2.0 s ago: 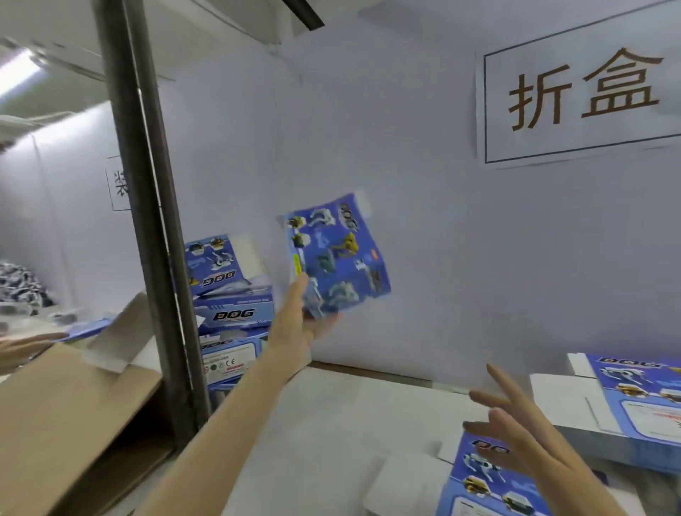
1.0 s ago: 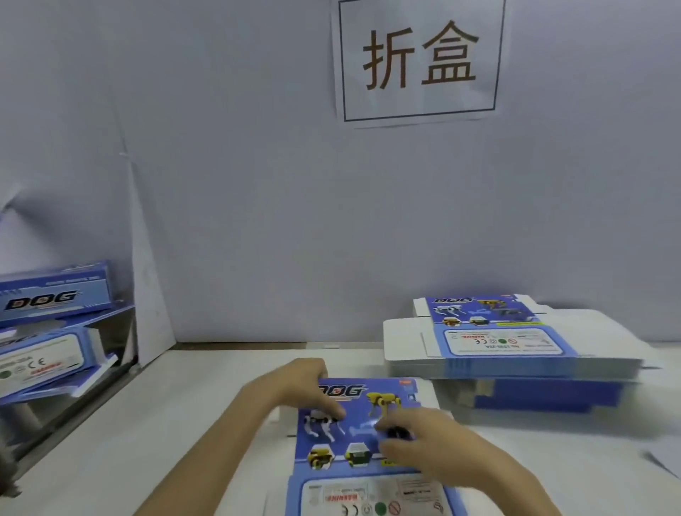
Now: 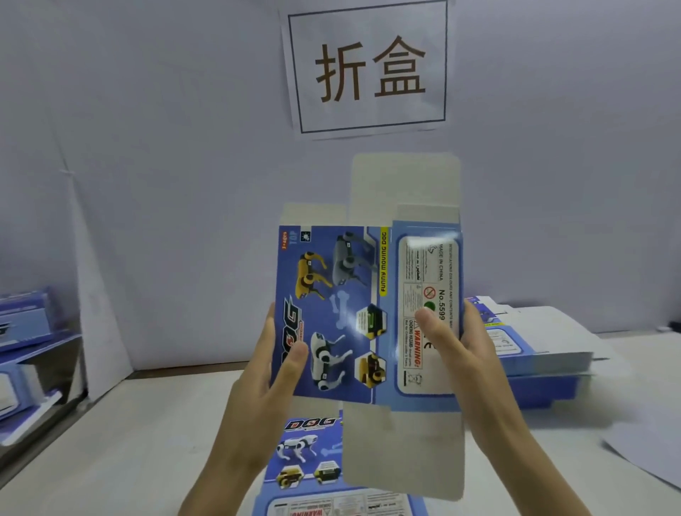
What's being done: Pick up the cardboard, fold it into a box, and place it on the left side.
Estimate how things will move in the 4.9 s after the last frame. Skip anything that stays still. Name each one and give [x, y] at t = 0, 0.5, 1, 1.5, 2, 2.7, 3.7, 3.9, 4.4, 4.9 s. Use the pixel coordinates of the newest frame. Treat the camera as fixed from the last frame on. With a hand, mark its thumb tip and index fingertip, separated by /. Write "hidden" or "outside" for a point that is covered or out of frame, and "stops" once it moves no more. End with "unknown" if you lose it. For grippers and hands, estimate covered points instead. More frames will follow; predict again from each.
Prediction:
blue robot dog toy box: [368, 317] [378, 335] [327, 367] [349, 367] [350, 364] [351, 366] [374, 351] [375, 364] [366, 336] [366, 370]
left hand: [301, 342]/[284, 294] [333, 360]/[325, 308] [295, 364]/[266, 344] [320, 374]/[299, 351] [291, 365]/[299, 352] [292, 361]/[297, 349] [342, 426]/[307, 331] [336, 445]/[320, 331] [328, 406]/[301, 298] [348, 302]/[330, 301]
right hand: [424, 317]/[425, 287] [400, 344]/[374, 322] [380, 351]/[395, 378] [391, 353]/[403, 358] [410, 345]/[395, 340] [408, 346]/[391, 337] [505, 354]/[419, 334] [397, 342]/[375, 326] [415, 350]/[408, 377] [416, 343]/[414, 371]

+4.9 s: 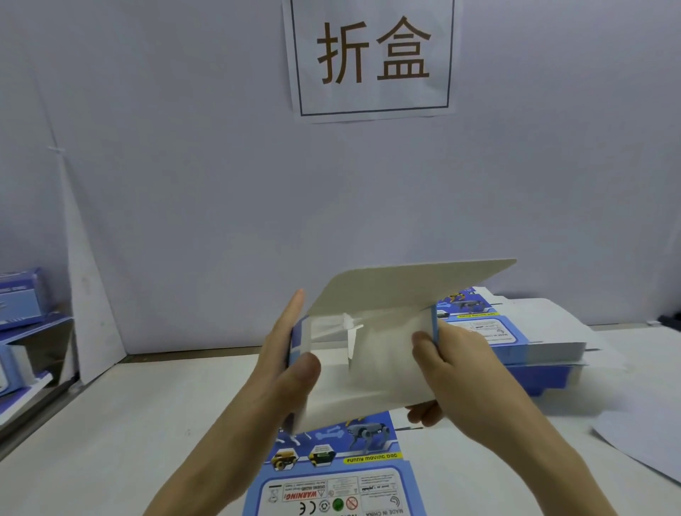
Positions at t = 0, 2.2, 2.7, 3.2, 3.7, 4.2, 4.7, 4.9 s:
blue robot dog toy box: [367, 351] [324, 359] [328, 352] [333, 359] [339, 361] [328, 363] [322, 365] [296, 366]
right hand: [415, 328]/[412, 357] [423, 324]/[419, 332] [400, 376]/[367, 367] [439, 313]/[427, 286] [471, 289]/[437, 268] [446, 303]/[427, 301] [396, 317]/[388, 280] [345, 349]/[326, 293]

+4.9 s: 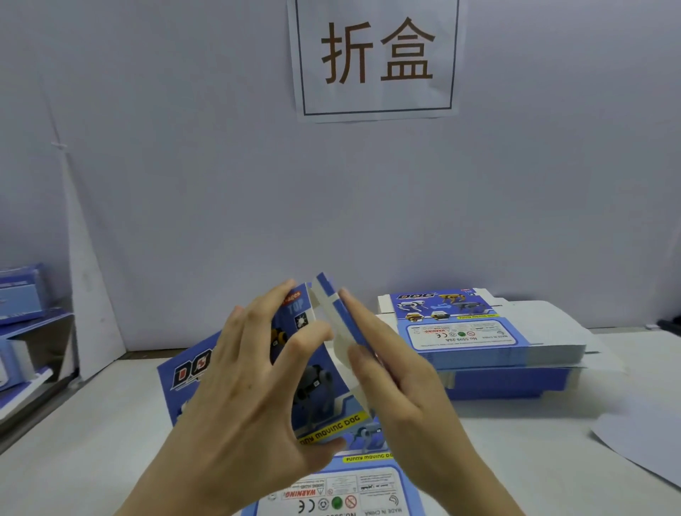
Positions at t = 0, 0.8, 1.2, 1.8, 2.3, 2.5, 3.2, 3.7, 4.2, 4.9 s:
blue robot dog toy box: [298, 364] [279, 340] [299, 354] [309, 343] [309, 323] [312, 327] [333, 387] [319, 386] [317, 385] [309, 396]
left hand: [349, 441]/[327, 325] [322, 405]/[280, 264] [350, 384]/[301, 271] [354, 408]/[309, 271] [361, 393]/[365, 322] [353, 360]/[365, 293] [321, 410]/[263, 291] [313, 407]/[291, 332] [311, 399]/[286, 336] [260, 359]/[256, 288]
right hand: [347, 348]/[329, 291] [303, 399]/[306, 324] [317, 393]/[329, 297] [356, 368]/[382, 265] [375, 350]/[384, 280] [354, 348]/[379, 336] [400, 334]/[387, 307] [414, 353]/[376, 297] [409, 356]/[389, 325] [358, 353]/[346, 334]

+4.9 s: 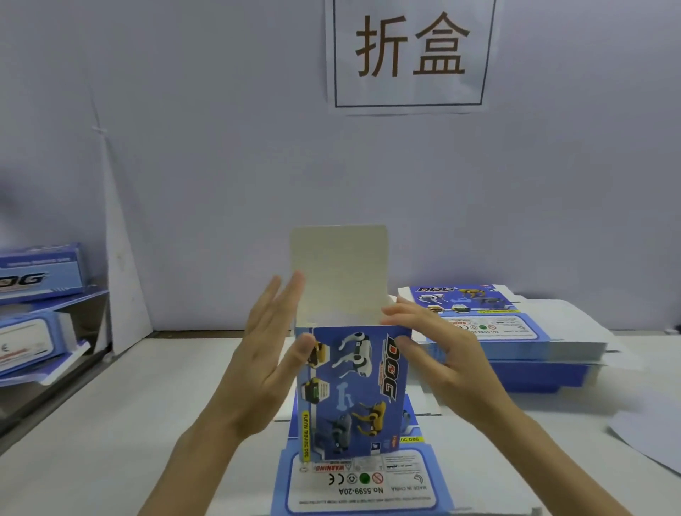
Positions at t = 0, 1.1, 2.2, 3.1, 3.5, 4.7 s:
blue robot dog toy box: [349, 372] [349, 370] [358, 380] [347, 366] [355, 371] [344, 292]
left hand: [309, 335]/[300, 270] [337, 376]/[297, 325] [353, 405]/[329, 358] [352, 401]/[324, 355] [355, 399]/[327, 353] [307, 312]/[318, 307]
right hand: [393, 336]/[382, 318] [401, 334]/[383, 317] [361, 280]/[363, 290] [342, 232]/[336, 254] [340, 246]/[334, 253] [361, 340]/[392, 268]

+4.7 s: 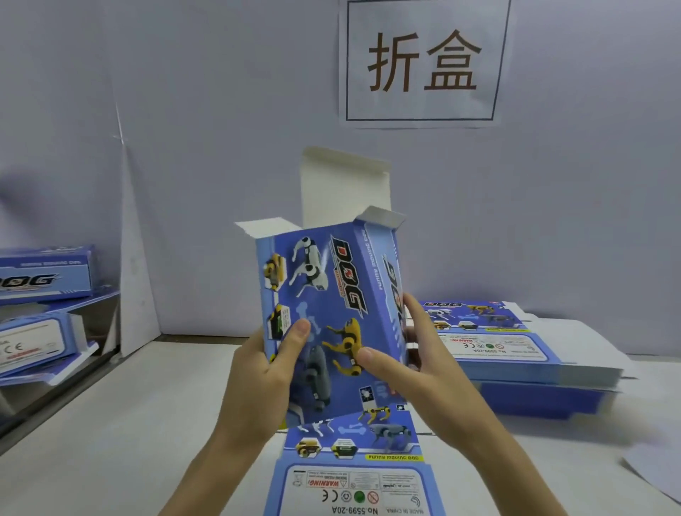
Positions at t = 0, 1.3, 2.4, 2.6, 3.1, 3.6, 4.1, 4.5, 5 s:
blue robot dog toy box: [335, 309] outside [54, 212] stops
blue robot dog toy box: [355, 466] [355, 466] [356, 458] [379, 391] [437, 284] [424, 302] [383, 337] [396, 336] [399, 334]
left hand: [305, 324]/[317, 320] [76, 207]/[127, 220] [335, 418]/[326, 388] [322, 326]/[321, 318] [320, 303]/[302, 247] [339, 313]/[329, 257] [334, 346]/[311, 311] [327, 328]/[324, 312] [322, 325]/[322, 310]
right hand: [356, 356]/[393, 282] [363, 336]/[370, 293] [385, 431]/[395, 407] [467, 313]/[480, 277] [469, 294]/[455, 275] [447, 303]/[447, 280] [418, 325]/[418, 350] [426, 321]/[432, 331] [432, 321]/[426, 318]

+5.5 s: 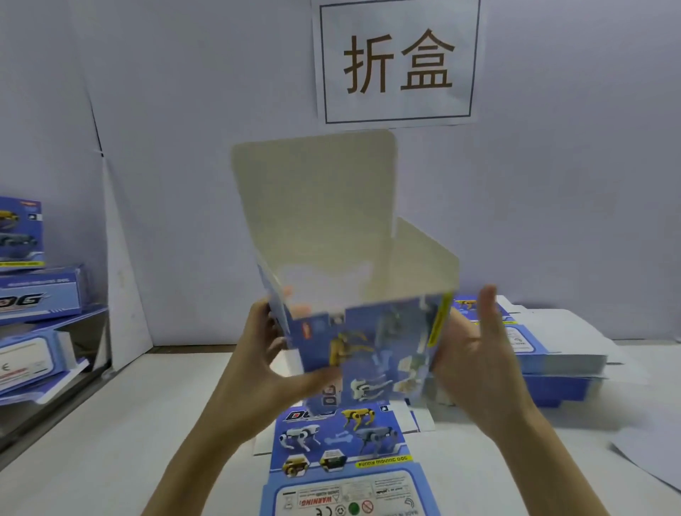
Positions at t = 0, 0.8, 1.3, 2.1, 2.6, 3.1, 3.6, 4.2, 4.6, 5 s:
blue robot dog toy box: [356, 309] [371, 350] [375, 345] [355, 349] [353, 290] [367, 298] [361, 332] [359, 340] [340, 344] [332, 349]
left hand: [340, 382]/[305, 304] [352, 411]/[331, 324] [334, 332]/[320, 291] [288, 325]/[284, 355] [377, 390]/[308, 264] [367, 372]/[321, 272] [292, 262]/[312, 302] [382, 428]/[346, 280] [387, 421]/[362, 306] [382, 410]/[365, 322]
right hand: [458, 278]/[389, 299] [409, 333]/[404, 352] [425, 325]/[425, 356] [401, 327]/[411, 353] [382, 323]/[381, 341] [411, 309]/[403, 323] [427, 311]/[413, 310] [445, 298]/[435, 278] [461, 291]/[452, 269] [437, 301]/[419, 282]

